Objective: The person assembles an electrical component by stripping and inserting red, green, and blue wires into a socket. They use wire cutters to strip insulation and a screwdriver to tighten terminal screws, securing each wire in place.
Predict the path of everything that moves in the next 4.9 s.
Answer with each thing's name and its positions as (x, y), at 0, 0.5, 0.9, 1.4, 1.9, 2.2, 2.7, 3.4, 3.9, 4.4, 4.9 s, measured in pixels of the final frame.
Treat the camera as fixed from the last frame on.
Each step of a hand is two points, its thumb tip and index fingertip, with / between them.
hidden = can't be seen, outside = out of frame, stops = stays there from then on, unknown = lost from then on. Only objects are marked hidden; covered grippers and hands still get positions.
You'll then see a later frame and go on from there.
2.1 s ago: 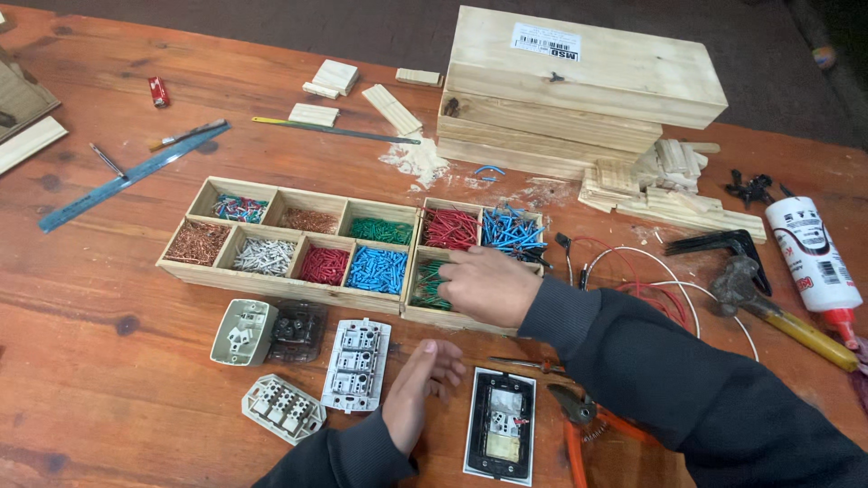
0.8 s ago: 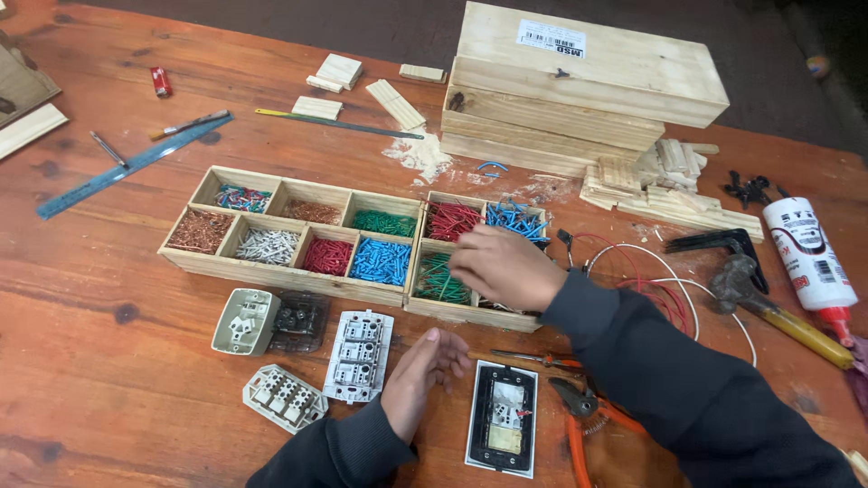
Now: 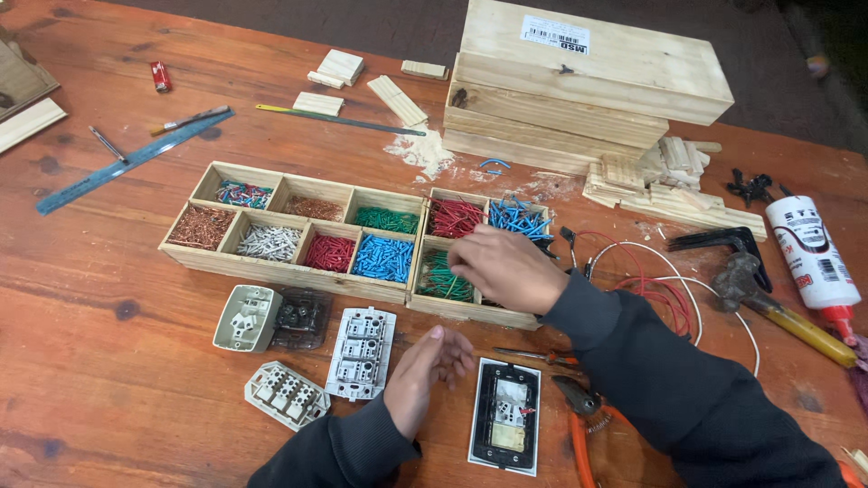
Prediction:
short green wire: hidden (457, 321) (467, 348) (478, 355) (473, 345) (477, 346) (476, 334) (474, 333) (469, 327) (452, 325) (471, 330)
orange-handled wire cutters: (589, 415) (589, 415) (589, 415) (589, 415) (589, 415) (591, 416) (604, 401) (528, 367) (559, 367) (604, 405) (573, 379)
left hand: (438, 327)/(471, 353) (448, 331)/(454, 314) (466, 354)/(463, 356) (473, 360)/(477, 356) (465, 352)/(474, 349) (467, 353)/(477, 349) (467, 344)/(470, 338) (471, 340)/(476, 340) (459, 336)/(479, 341) (447, 330)/(467, 335) (468, 341)/(462, 348)
right hand: (452, 268)/(461, 264) (463, 332)/(456, 333) (472, 369)/(464, 365) (495, 375)/(484, 363) (572, 475)/(612, 372) (575, 487)/(622, 392) (610, 444)/(600, 388) (517, 395)/(522, 379) (555, 399)/(549, 373) (597, 440)/(595, 383) (572, 420)/(564, 371)

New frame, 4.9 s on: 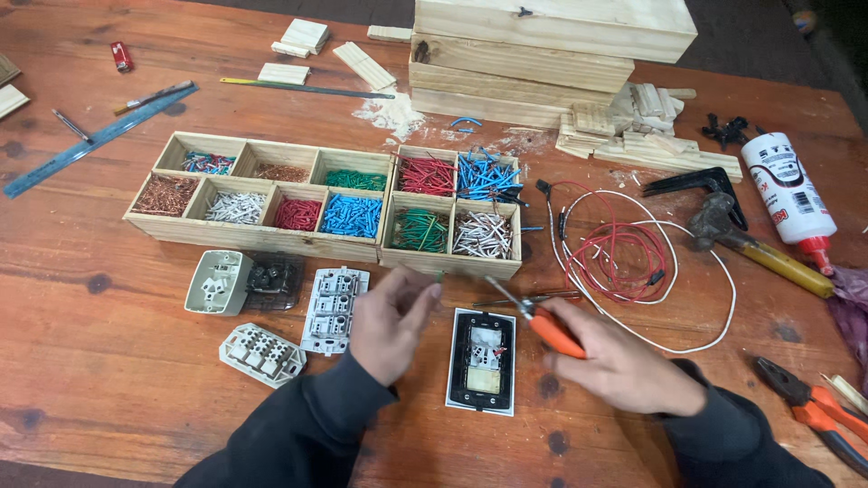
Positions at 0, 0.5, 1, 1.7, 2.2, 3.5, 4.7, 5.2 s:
short green wire: (438, 278) (450, 285) (453, 297) (456, 310) hidden hidden (457, 285) (464, 299)
orange-handled wire cutters: (545, 323) (507, 330) (500, 339) (497, 346) (506, 343) (508, 344) (522, 315) (587, 363)
left hand: (435, 289)/(431, 297) (447, 295)/(437, 302) (445, 305)/(438, 308) (446, 317)/(444, 315) (459, 306)/(456, 298) (455, 298)/(460, 308) (451, 292)/(466, 291) (460, 300)/(475, 300)
right hand: (544, 359)/(536, 315) (516, 370)/(518, 328) (511, 382)/(511, 319) (501, 385)/(508, 318) (506, 376)/(497, 332) (506, 369)/(511, 348) (524, 353)/(503, 310) (573, 392)/(579, 336)

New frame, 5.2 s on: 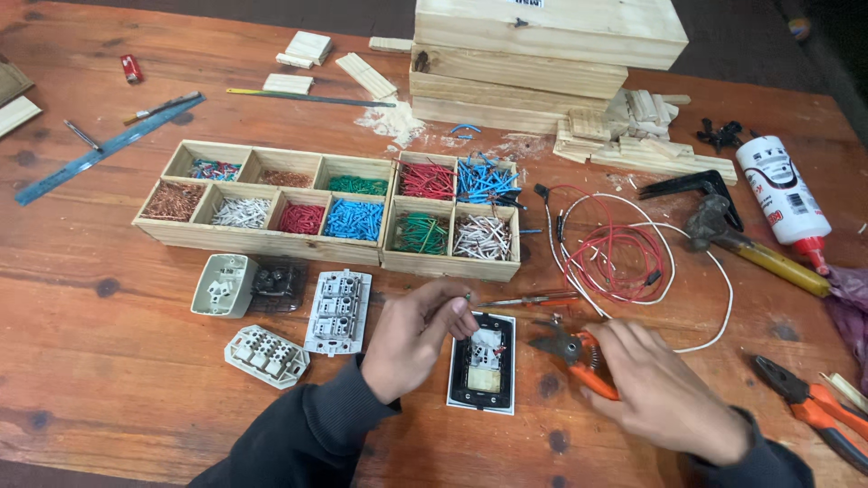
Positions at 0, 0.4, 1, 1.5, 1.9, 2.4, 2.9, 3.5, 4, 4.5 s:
short green wire: (464, 300) (478, 314) (482, 321) (488, 330) (487, 328) (485, 320) (487, 335) (524, 346) (510, 379) (503, 355)
orange-handled wire cutters: (585, 361) (585, 355) (617, 352) stops
left hand: (460, 300)/(475, 301) (471, 315)/(478, 325) (476, 327)/(478, 323) (477, 334)/(474, 339) (478, 334)/(475, 333) (474, 330)/(477, 326) (482, 327)/(488, 326) (479, 351)/(488, 315) (472, 386)/(476, 324) (474, 380)/(477, 328)
right hand: (573, 391)/(578, 336) (559, 376)/(581, 316) (490, 331)/(484, 311) (491, 326)/(500, 333) (492, 334)/(493, 324) (496, 332)/(499, 314) (488, 354)/(487, 344) (536, 353)/(535, 344) (517, 386)/(517, 378) (512, 359)/(509, 349)

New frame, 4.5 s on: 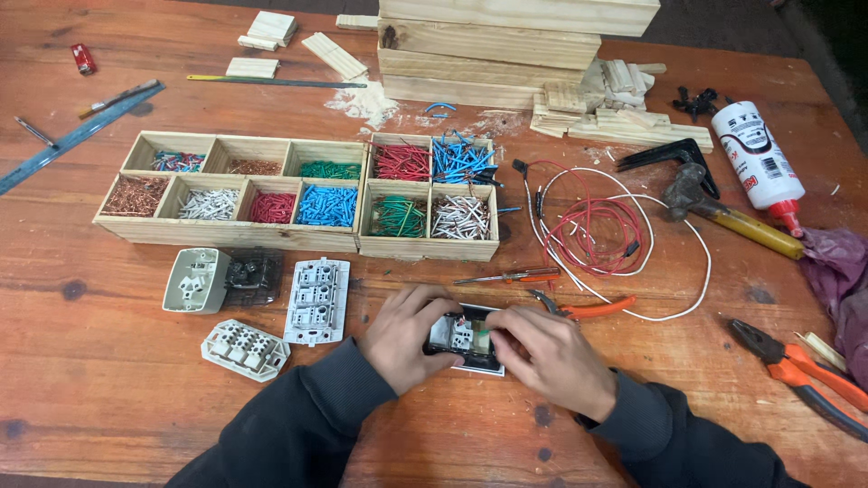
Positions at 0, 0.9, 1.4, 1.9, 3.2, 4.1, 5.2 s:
short green wire: (484, 335) (480, 335) (477, 335) (480, 334) (472, 328) (459, 358) (459, 358)
black and white socket plate: (462, 338) (464, 335) (465, 335) (465, 334) (463, 335) (458, 366) (445, 309)
thin orange screwdriver: (509, 278) (509, 278) (509, 278) (509, 278) (509, 278) (523, 277) (523, 299)
left hand: (459, 362)/(458, 311) (465, 363)/(460, 312) (467, 363)/(460, 311) (467, 362)/(459, 310) (468, 361)/(462, 308) (455, 377)/(471, 321) (448, 322)/(444, 296)
right hand: (493, 338)/(490, 329) (489, 337)/(486, 328) (485, 335)/(485, 327) (484, 336)/(482, 326) (478, 336)/(477, 323) (526, 289)/(525, 269) (551, 301)/(541, 280)

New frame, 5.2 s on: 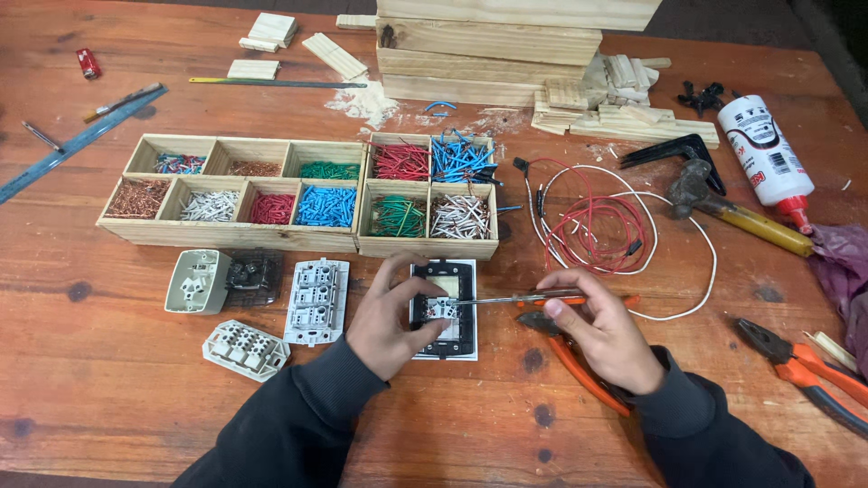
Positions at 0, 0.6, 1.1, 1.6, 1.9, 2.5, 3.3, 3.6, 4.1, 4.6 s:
left hand: (446, 322)/(442, 295) (445, 320)/(443, 293) (444, 323)/(443, 297) (445, 321)/(442, 296) (447, 325)/(444, 300) (445, 324)/(437, 296) (433, 288)/(446, 292) stops
right hand: (551, 301)/(541, 279) (542, 305)/(532, 285) (552, 302)/(546, 310) (551, 298)/(541, 292) (552, 298)/(544, 301) (548, 307)/(541, 286) (541, 313)/(536, 295) (539, 316)/(535, 297) stops

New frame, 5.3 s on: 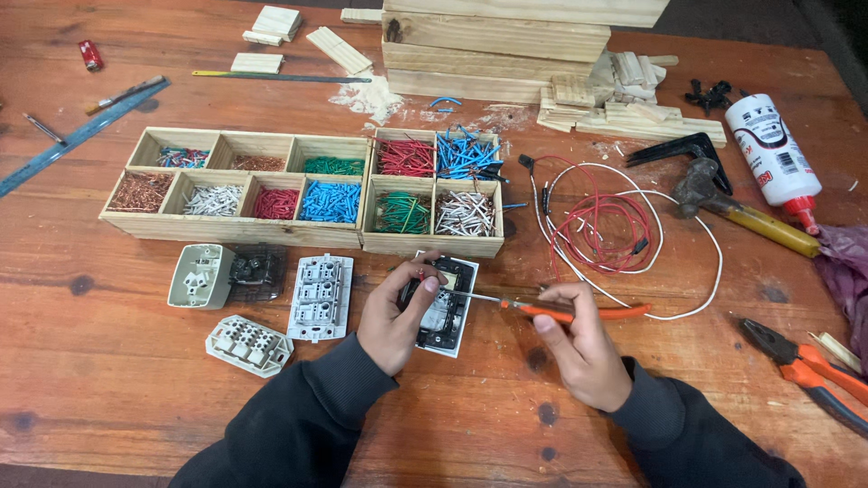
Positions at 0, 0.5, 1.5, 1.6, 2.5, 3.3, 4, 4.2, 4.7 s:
left hand: (433, 280)/(443, 285) (435, 279)/(446, 285) (434, 280)/(444, 287) (433, 281)/(445, 287) (431, 284)/(440, 282) (440, 309)/(438, 289) stops
right hand: (546, 316)/(544, 298) (548, 310)/(544, 305) (547, 310)/(544, 306) (546, 312)/(543, 309) (548, 315)/(547, 293) (562, 310)/(553, 306) (566, 304)/(550, 299) (557, 318)/(549, 296) (559, 318)/(553, 322)

